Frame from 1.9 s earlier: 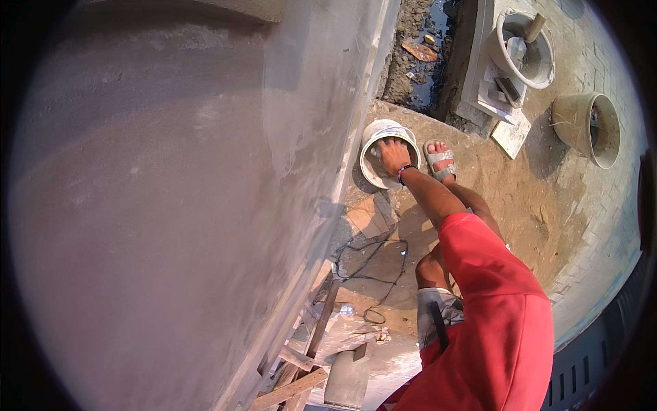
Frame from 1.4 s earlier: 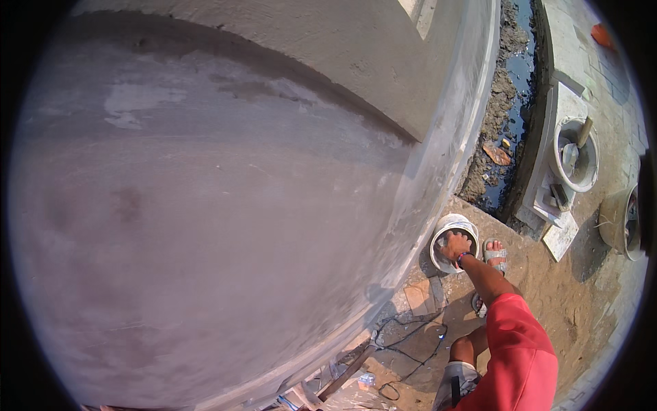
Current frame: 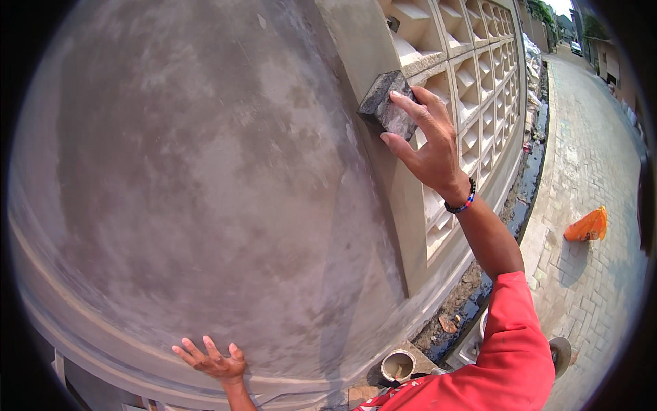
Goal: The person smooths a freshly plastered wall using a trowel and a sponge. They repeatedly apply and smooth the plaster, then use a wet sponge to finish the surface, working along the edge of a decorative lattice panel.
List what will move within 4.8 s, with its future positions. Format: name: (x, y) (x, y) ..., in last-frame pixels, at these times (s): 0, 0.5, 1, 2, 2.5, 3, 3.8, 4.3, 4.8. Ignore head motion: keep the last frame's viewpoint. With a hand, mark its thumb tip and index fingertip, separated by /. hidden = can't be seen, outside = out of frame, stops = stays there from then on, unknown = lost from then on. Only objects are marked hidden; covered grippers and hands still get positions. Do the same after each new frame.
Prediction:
dark gray sponge block: (390, 107) (430, 90) (384, 18) (396, 145) (404, 160) (417, 136) (414, 141) (412, 144) (407, 143)
right hand: (386, 131)/(395, 90) (421, 105)/(436, 73) (379, 16)/outside (388, 166)/(391, 136) (398, 185)/(405, 157) (406, 161)/(415, 133) (385, 61)/(391, 30) (400, 169)/(415, 140) (394, 173)/(410, 145)

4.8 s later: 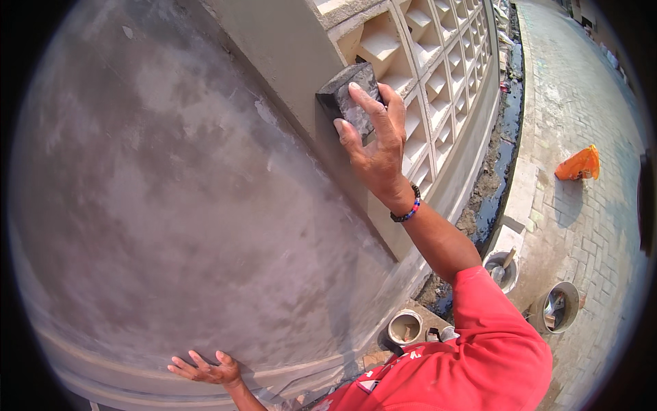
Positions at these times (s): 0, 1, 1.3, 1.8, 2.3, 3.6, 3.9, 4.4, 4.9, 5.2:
dark gray sponge block: (351, 100) (356, 121) (301, 25) (336, 83) (337, 64) hidden (368, 158) (372, 137) (380, 187) (331, 63)
right hand: (343, 137)/(354, 102) (344, 141)/(353, 105) (298, 65)/(300, 20) (335, 125)/(338, 85) (334, 102)/(338, 60) outside (356, 186)/(367, 156) (360, 171)/(373, 139) (365, 201)/(380, 176) (317, 96)/(328, 51)

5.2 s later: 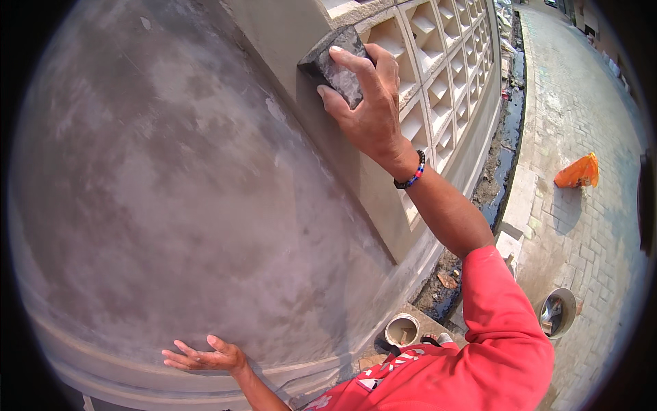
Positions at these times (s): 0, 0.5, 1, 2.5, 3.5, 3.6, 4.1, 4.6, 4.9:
dark gray sponge block: (338, 66) (376, 175) hidden (336, 94) (366, 125) (375, 151) (306, 24) (363, 117) (379, 145)
right hand: (324, 97)/(335, 54) (362, 190)/(374, 163) (301, 34)/outside (330, 123)/(322, 80) (354, 162)/(368, 123) (363, 178)/(377, 144) (305, 43)/outside (355, 158)/(369, 121) (364, 166)/(380, 132)

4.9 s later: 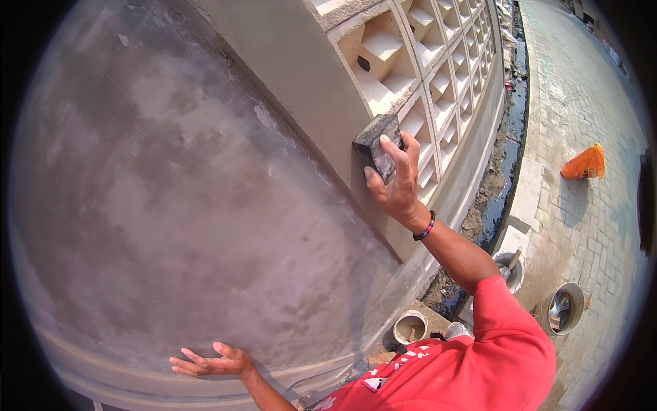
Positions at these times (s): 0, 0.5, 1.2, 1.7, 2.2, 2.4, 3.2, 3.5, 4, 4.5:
dark gray sponge block: (378, 146) (357, 115) (263, 27) (354, 141) (298, 67) (315, 90) (357, 152) (337, 109) (355, 128) (422, 248)
right hand: (363, 168)/(377, 133) (350, 149)/(354, 110) (278, 60)/(270, 6) (346, 176)/(356, 139) (294, 102)/(289, 50) outside (338, 180)/(354, 145) (323, 148)/(340, 104) (342, 158)/(359, 118) (414, 254)/(426, 239)

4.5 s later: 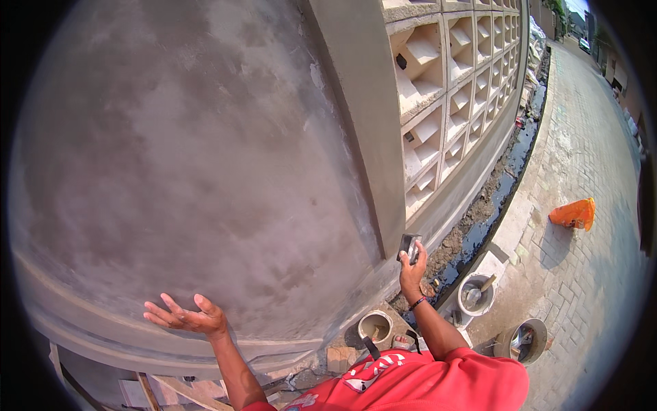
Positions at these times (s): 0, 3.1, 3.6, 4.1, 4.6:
dark gray sponge block: (410, 248) (398, 327) (443, 291) (391, 101) (390, 129)
left hand: (194, 296)/(162, 293) (163, 235)/(132, 215) (169, 187)/(120, 164) (155, 155)/(104, 144) (155, 157)/(105, 146)
right hand: (401, 252)/(416, 240) (397, 325)/(396, 323) (441, 300)/(446, 282) (375, 124)/(403, 79) (375, 154)/(394, 121)

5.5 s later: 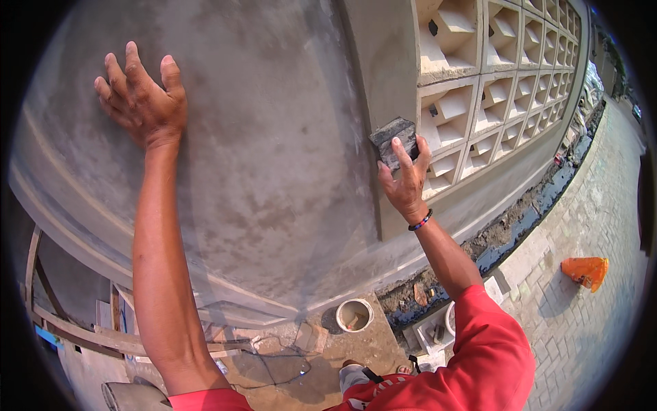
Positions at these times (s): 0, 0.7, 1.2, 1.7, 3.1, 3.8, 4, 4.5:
dark gray sponge block: (394, 143) (390, 110) outside (405, 159) (429, 122) outside (406, 29) (413, 139)
right hand: (383, 162)/(395, 135) (378, 136)/(384, 106) (376, 20)/outside (392, 178)/(403, 158) (407, 134)/(429, 112) outside outside (394, 156)/(413, 134)

